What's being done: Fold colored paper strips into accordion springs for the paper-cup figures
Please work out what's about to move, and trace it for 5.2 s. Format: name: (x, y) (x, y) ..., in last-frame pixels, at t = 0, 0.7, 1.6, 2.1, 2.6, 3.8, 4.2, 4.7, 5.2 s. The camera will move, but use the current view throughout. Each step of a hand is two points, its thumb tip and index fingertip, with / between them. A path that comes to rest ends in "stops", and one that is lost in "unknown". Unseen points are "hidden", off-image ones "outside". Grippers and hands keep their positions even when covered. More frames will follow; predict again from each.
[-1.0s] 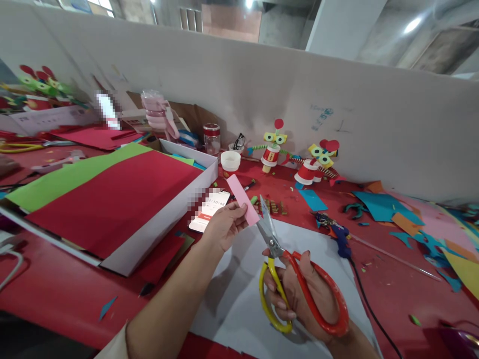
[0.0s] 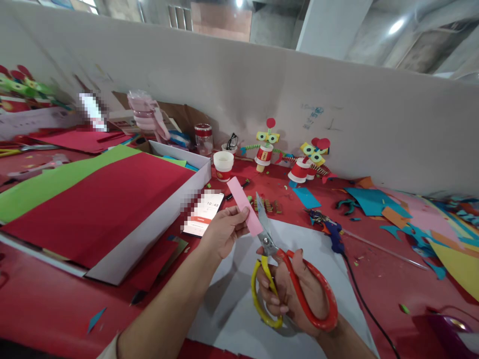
scissors with red and yellow handles: (270, 248) (271, 247) (271, 249) (274, 253) (276, 253) (317, 254) stops
pink paper strip: (245, 205) (248, 211) (250, 218) (252, 225) (254, 229) (267, 240) (267, 233) (267, 245) (268, 265)
left hand: (252, 207)/(248, 212) (253, 210)/(248, 208) (252, 212)/(248, 210) (249, 208)/(246, 213) (253, 210)/(251, 209) (257, 223)/(249, 221) (257, 223)/(250, 223) (235, 210)/(236, 203) (251, 273)/(257, 276)
right hand: (298, 246)/(262, 257) (299, 245)/(262, 254) (296, 248)/(262, 256) (299, 246)/(270, 287) (298, 249)/(273, 281) (326, 268)/(322, 250) (279, 242)/(277, 240) (290, 245)/(282, 244) (272, 271)/(266, 278)

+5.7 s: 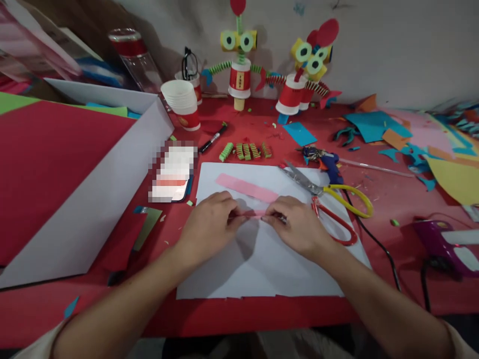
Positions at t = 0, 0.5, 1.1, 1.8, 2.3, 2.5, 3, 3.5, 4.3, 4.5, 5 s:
pink paper strip: (254, 213) (255, 212) (252, 212) (246, 213) (242, 213) (246, 212) (249, 211) (234, 190) (241, 214) stops
left hand: (247, 213)/(239, 220) (241, 213)/(238, 220) (240, 212)/(237, 220) (227, 212)/(217, 216) (199, 203)/(212, 205) (223, 209)/(225, 197) (232, 214)/(229, 216) (226, 190)/(228, 193) (221, 176)/(222, 182) stops
right hand: (266, 216)/(266, 219) (263, 216)/(267, 221) (263, 215)/(266, 221) (273, 215)/(276, 213) (277, 215)/(272, 207) (278, 214)/(272, 208) (277, 216)/(261, 205) (245, 204)/(252, 220) (234, 218)/(236, 227) stops

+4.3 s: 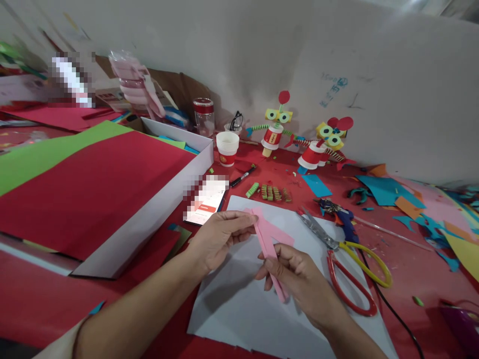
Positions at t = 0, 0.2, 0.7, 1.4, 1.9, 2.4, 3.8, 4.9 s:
pink paper strip: (269, 253) (268, 254) (267, 255) (263, 261) (271, 262) (272, 260) (272, 258) (259, 256)
left hand: (257, 216)/(255, 221) (256, 215)/(253, 218) (257, 216)/(254, 221) (264, 260)/(265, 255) (259, 266)/(262, 272) (261, 265)/(264, 269) (262, 254)/(258, 263) (252, 254)/(245, 262)
right hand: (264, 256)/(259, 265) (264, 256)/(259, 263) (261, 257)/(258, 265) (279, 255)/(278, 257) (282, 270)/(273, 264) (283, 267)/(278, 268) (287, 259)/(281, 251) (276, 283)/(264, 264)

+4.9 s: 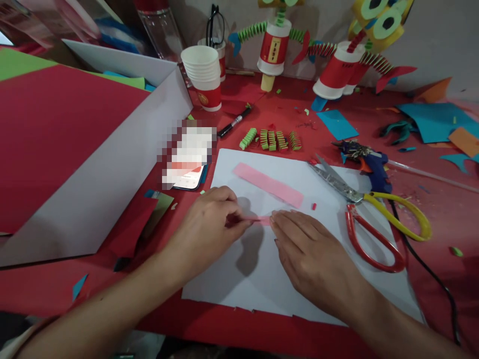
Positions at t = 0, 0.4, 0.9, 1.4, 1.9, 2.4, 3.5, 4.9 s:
pink paper strip: (260, 219) (252, 220) (244, 220) (243, 219) (259, 219) (244, 223) (274, 188) (290, 190)
left hand: (250, 217)/(243, 226) (228, 220)/(221, 226) (215, 218)/(208, 226) (174, 225)/(194, 217) (274, 284)/(256, 218) (202, 249)/(218, 221) (267, 189)/(272, 195) (279, 184)/(283, 191)
right hand: (281, 246)/(267, 227) (282, 245)/(268, 225) (282, 243)/(268, 225) (282, 243)/(267, 226) (282, 244)/(268, 223) (280, 234)/(267, 224) (282, 197)/(280, 181) (299, 189)/(303, 180)

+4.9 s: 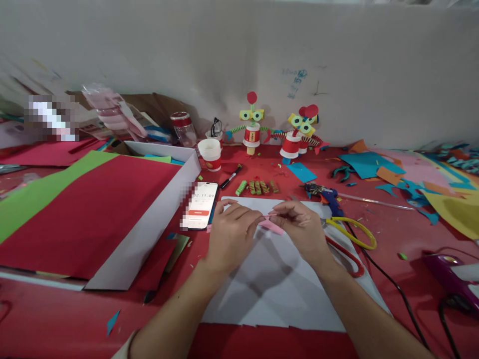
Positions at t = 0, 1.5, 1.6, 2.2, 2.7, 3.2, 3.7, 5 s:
pink paper strip: (266, 217) (263, 217) (262, 220) (261, 217) (261, 220) (260, 219) (260, 223) (256, 213)
left hand: (259, 214)/(263, 219) (254, 217)/(261, 220) (255, 218)/(263, 221) (255, 215)/(259, 218) (253, 217)/(262, 221) (252, 213)/(256, 219) (257, 218)/(263, 222) (235, 203)/(241, 206)
right hand: (271, 216)/(273, 211) (271, 216)/(264, 212) (270, 218)/(260, 215) (273, 216)/(265, 219) (268, 220)/(264, 222) (270, 219)/(269, 223) (268, 223)/(262, 226) (276, 217)/(272, 224)

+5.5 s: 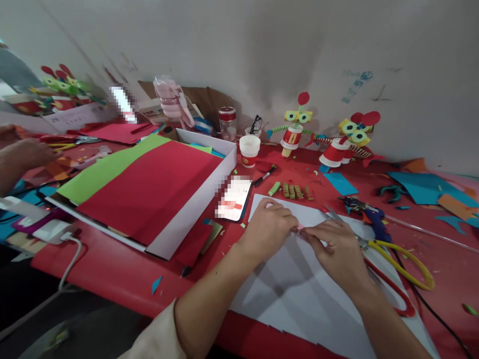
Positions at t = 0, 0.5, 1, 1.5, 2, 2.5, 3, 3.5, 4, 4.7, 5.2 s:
pink paper strip: (299, 229) (299, 218) (305, 224) (308, 230) (294, 223) (285, 199) (300, 225) (307, 238) (309, 242) stops
blue hot glue gun: (372, 215) (372, 215) (372, 215) (372, 215) (372, 215) (372, 215) (372, 215) (372, 215) (390, 221) (403, 236) (386, 275)
left hand: (290, 225)/(293, 230) (285, 209)/(291, 208) (286, 217)/(289, 223) (302, 226)/(308, 229) (277, 207)/(281, 210) (279, 201)/(278, 201) (292, 225)/(291, 230) (294, 237)/(290, 243) (294, 240)/(290, 245) (294, 245)/(295, 244) (295, 243)/(296, 243)
right hand: (307, 231)/(301, 236) (319, 227)/(312, 233) (321, 225)/(316, 231) (314, 229)/(307, 233) (311, 229)/(310, 221) (301, 234)/(295, 226) (375, 225)/(366, 225) (390, 233)/(391, 234) (392, 226)/(396, 227) (375, 247)/(388, 243) (364, 277)/(354, 271)

